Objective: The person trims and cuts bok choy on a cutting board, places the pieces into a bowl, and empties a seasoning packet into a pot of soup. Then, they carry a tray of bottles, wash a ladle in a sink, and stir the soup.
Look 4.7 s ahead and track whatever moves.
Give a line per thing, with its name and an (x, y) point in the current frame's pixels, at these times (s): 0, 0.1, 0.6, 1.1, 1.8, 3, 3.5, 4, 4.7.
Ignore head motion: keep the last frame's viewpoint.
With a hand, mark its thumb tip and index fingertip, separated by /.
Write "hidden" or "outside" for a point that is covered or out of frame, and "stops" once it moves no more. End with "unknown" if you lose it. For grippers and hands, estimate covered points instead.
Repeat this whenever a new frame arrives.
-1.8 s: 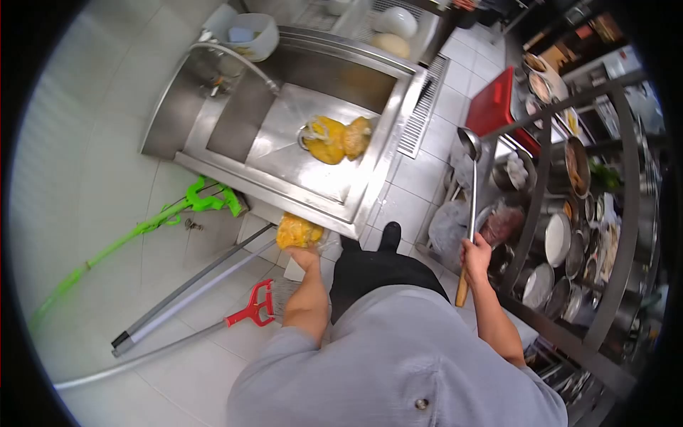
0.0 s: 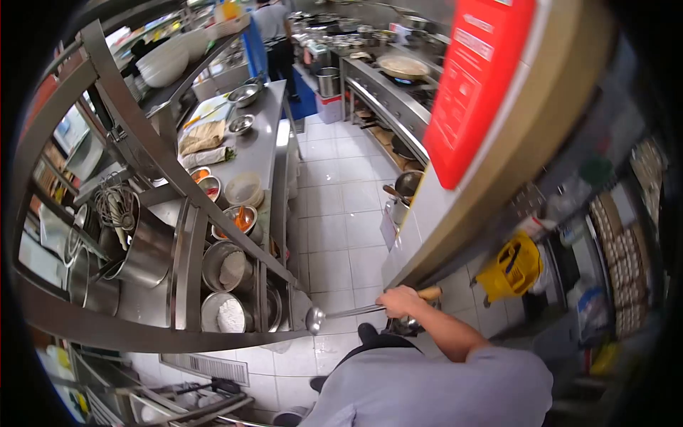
steel ladle with wooden handle: hidden (371, 291) (338, 166) (387, 95) (410, 68) (401, 62) (406, 69) (384, 63) (388, 63)

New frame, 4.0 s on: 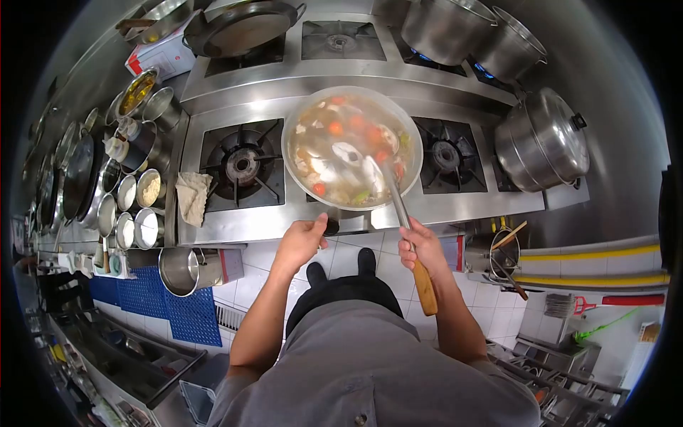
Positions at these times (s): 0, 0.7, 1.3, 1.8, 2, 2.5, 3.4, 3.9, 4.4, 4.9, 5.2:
steel ladle with wooden handle: (403, 219) (412, 209) (381, 229) (388, 214) (391, 205) (420, 136) (418, 159) (438, 159) (415, 189) (413, 186) (426, 192)
right hand: (402, 227)/(400, 214) (413, 240)/(421, 209) (406, 274)/(403, 240) (409, 250)/(406, 216) (413, 240)/(408, 207) (442, 160)/(432, 132) (456, 169)/(425, 150) (455, 187)/(446, 156) (419, 203)/(414, 188) (416, 209)/(414, 186) (428, 217)/(434, 185)

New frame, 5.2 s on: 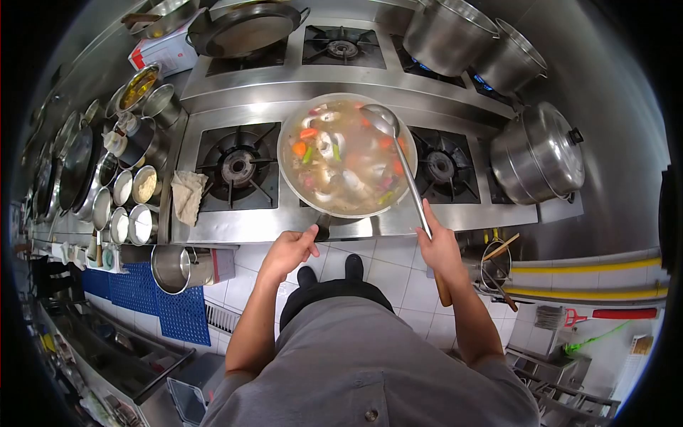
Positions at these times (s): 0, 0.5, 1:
steel ladle with wooden handle: (418, 203) (389, 232) (396, 230)
left hand: (316, 223)/(314, 252) (297, 238)/(293, 265) (278, 281)/(273, 297)
right hand: (420, 227)/(426, 196) (382, 244)/(390, 226) (394, 232)/(392, 221)

